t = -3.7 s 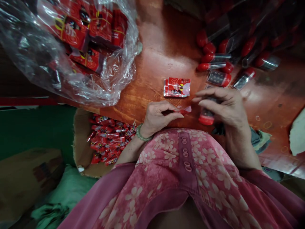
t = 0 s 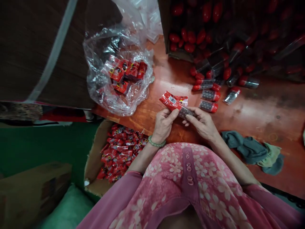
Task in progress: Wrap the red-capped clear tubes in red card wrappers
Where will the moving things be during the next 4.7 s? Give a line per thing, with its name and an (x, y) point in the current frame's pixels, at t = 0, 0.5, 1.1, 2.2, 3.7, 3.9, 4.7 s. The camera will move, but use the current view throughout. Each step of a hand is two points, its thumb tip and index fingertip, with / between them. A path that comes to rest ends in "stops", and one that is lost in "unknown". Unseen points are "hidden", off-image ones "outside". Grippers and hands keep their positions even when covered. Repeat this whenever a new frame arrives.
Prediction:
red-capped clear tube: (183, 111) (181, 109) (182, 111) (155, 124) hidden hidden hidden
red card wrapper: (171, 102) (173, 104) (180, 110) (152, 125) hidden hidden hidden
grey-green cloth rag: (250, 150) (250, 150) (250, 150) (250, 150) (251, 148) (253, 148) (257, 145)
left hand: (179, 110)/(179, 111) (179, 108)/(182, 112) (184, 108)/(193, 108) (160, 126)/(166, 122) (235, 138)/(236, 139) (237, 140)/(230, 139) (176, 110)/(182, 103)
right hand: (186, 116)/(183, 110) (184, 115)/(184, 107) (186, 117)/(191, 114) (178, 131)/(182, 125) (253, 141)/(256, 146) unknown

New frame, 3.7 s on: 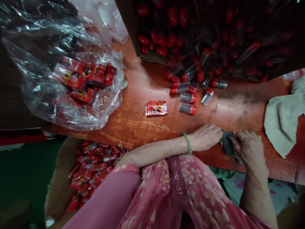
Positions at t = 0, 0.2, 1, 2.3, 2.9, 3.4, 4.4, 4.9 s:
red-capped clear tube: (187, 109) (187, 109) (186, 113) (169, 114) (166, 114) (170, 116) (174, 113) (165, 116)
red card wrapper: (157, 108) (157, 108) (157, 108) (158, 110) (156, 112) (154, 112) (151, 122) (152, 121)
left hand: (214, 136)/(216, 137) (216, 138)/(211, 138) (156, 116)/(162, 109) (156, 113)/(156, 116) (156, 117)/(155, 119) (156, 115)/(155, 118) (157, 122)/(157, 121) (159, 124)/(158, 123)

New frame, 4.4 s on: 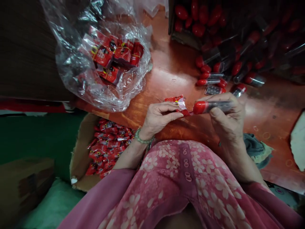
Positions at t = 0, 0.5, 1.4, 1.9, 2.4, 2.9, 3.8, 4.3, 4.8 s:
red-capped clear tube: (212, 107) (198, 109) (202, 111) (200, 116) (205, 119) (200, 121) (198, 121) (198, 118) (199, 104)
red card wrapper: (183, 113) (182, 112) (189, 116) (188, 117) (193, 127) (193, 125) (190, 130) (191, 127) (187, 104)
left hand: (185, 113)/(182, 112) (185, 116)/(182, 115) (195, 119)/(191, 118) (194, 120)/(192, 120) (203, 125)/(198, 126) (203, 126)/(196, 129) (204, 129)/(194, 129) (206, 128)/(194, 127) (191, 116)/(190, 102)
right hand: (210, 109)/(206, 104) (193, 111)/(195, 110) (194, 114)/(198, 113) (194, 118)/(195, 114) (198, 118)/(201, 119) (203, 109)/(201, 117) (197, 107)/(200, 118) (198, 104)/(200, 115) (209, 93)/(202, 101)

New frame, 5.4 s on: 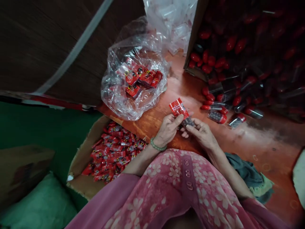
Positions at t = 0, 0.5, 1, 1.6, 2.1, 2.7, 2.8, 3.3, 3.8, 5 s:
red card wrapper: (179, 109) (184, 107) (184, 113) (188, 122) hidden hidden hidden hidden hidden hidden
red-capped clear tube: (211, 108) (211, 108) (211, 108) (211, 108) (211, 108) (211, 108) (211, 108) (211, 108) (210, 107) (190, 112)
red card wrapper: (179, 122) (179, 122) (179, 122) (179, 122) (179, 122) (177, 114) (177, 113) (176, 111) (180, 115) (179, 117)
left hand: (184, 115)/(190, 115) (188, 115)/(191, 117) (191, 118)/(197, 117) (194, 128)/(198, 133) (113, 158)/(107, 156) (177, 122)/(179, 115) (176, 121)/(179, 116) (177, 120)/(178, 116) (182, 122)/(180, 120) (177, 114)/(173, 119)
right hand: (186, 127)/(185, 125) (186, 122)/(184, 123) (183, 127)/(188, 120) (181, 141)/(192, 129) (183, 131)/(180, 123) (179, 122)/(177, 113) (180, 122)/(177, 115) (178, 121)/(176, 118) (207, 111)/(209, 106) (186, 116)/(186, 112)

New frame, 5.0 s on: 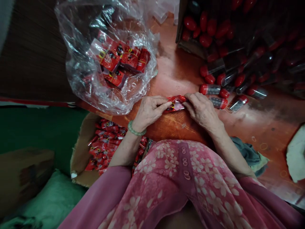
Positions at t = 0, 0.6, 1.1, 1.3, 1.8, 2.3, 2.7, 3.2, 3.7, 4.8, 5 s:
red-capped clear tube: (187, 99) (200, 104) (193, 116) (199, 114) (194, 114) (192, 119) (190, 122) (188, 121) (195, 133) (184, 124) (184, 123)
red card wrapper: (175, 106) (171, 109) (174, 116) (174, 115) (178, 116) (177, 117) (178, 121) (173, 121) (185, 139) (176, 124) (177, 122)
left hand: (172, 103)/(169, 109) (177, 112)/(172, 111) (178, 116)/(176, 116) (178, 117)/(176, 117) (178, 118)/(175, 118) (177, 117)/(175, 118) (179, 121)/(175, 122) (182, 125)/(183, 123) (194, 134)/(192, 137) (186, 129)/(184, 127) (186, 127)/(184, 126)
right hand: (183, 103)/(182, 99) (197, 108)/(194, 102) (190, 120)/(184, 114) (196, 117)/(190, 112) (192, 118)/(186, 114) (188, 122)/(182, 118) (186, 125)/(177, 121) (186, 122)/(178, 119) (192, 133)/(186, 130) (187, 128)/(181, 121) (187, 125)/(181, 119)

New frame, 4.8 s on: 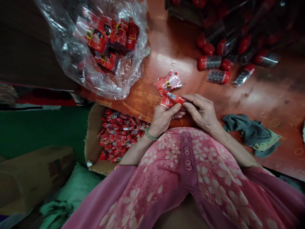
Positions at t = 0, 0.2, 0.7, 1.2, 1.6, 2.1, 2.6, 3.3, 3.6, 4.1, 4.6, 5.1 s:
red-capped clear tube: (181, 101) (181, 99) (171, 94) (171, 93) (175, 86) (176, 86) (175, 85) (176, 85) (176, 84) stops
red card wrapper: (172, 99) (172, 97) (160, 88) (155, 79) (160, 74) (164, 77) (164, 76) (163, 79) (163, 75) (161, 75) (170, 79) (170, 80)
left hand: (183, 105)/(182, 107) (182, 103)/(182, 106) (167, 93)/(171, 102) (163, 80)/(174, 84) (172, 80)/(182, 84) (175, 80)/(182, 83) (172, 80)/(182, 79) (174, 80)/(179, 78) (175, 77)/(180, 80) (172, 72)/(175, 77) (172, 79)/(177, 89) (175, 77)/(181, 84)
right hand: (184, 104)/(178, 100) (183, 101)/(178, 97) (175, 98)/(171, 89) (175, 100)/(175, 91) (178, 96)/(180, 88) (180, 97)/(181, 88) (179, 95)/(180, 88) (179, 93)/(179, 87) (177, 92)/(180, 84) (174, 96)/(174, 87) (177, 91)/(178, 81) (175, 94)/(181, 88)

